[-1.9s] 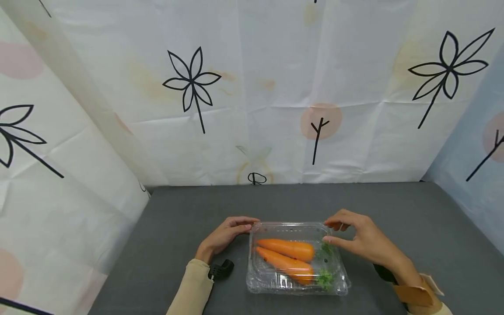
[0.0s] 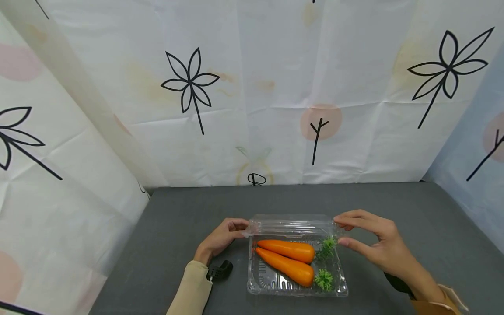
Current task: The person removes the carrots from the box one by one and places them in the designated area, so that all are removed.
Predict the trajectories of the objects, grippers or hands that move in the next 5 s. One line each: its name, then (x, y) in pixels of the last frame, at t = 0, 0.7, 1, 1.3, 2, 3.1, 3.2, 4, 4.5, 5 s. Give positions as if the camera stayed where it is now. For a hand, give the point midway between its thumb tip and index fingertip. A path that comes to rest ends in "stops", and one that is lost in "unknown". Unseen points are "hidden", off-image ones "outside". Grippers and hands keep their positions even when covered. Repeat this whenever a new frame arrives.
clear plastic clamshell box lid: (291, 225) (287, 198) (287, 194) (287, 202) (288, 206) stops
orange carrot with green top: (292, 250) (292, 250) (292, 250) (292, 250) (292, 250) (291, 250) (292, 251) (303, 224) (350, 197) (385, 199)
right hand: (338, 233) (325, 183) (319, 187) (319, 196) (323, 204) (293, 254) (293, 255) (307, 230) (357, 203) (391, 203)

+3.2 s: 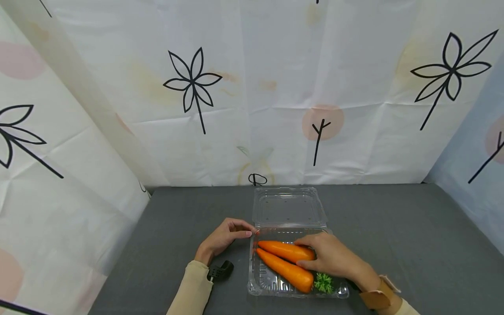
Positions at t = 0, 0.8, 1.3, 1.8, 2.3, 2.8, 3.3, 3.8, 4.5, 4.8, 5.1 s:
orange carrot with green top: (293, 252) (305, 225) (353, 198) (388, 201) (392, 208) (390, 212) (392, 213) (397, 215) stops
right hand: (294, 256) (309, 231) (359, 204) (393, 204) (398, 211) (395, 215) (395, 215) (397, 211) (361, 206) (332, 218) (308, 241)

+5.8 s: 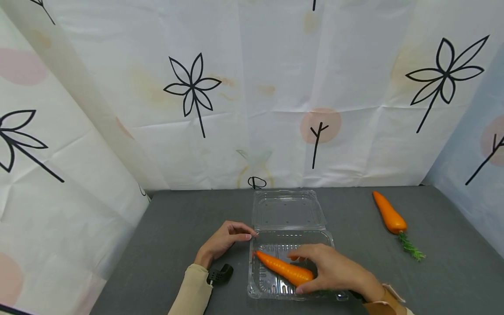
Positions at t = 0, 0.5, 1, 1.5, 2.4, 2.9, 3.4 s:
orange carrot with green top: (291, 272) (291, 270) (292, 260) (316, 222) (353, 211) (354, 216) (354, 216)
right hand: (289, 275) (290, 278) (292, 268) (317, 231) (354, 217) (356, 222) (357, 220)

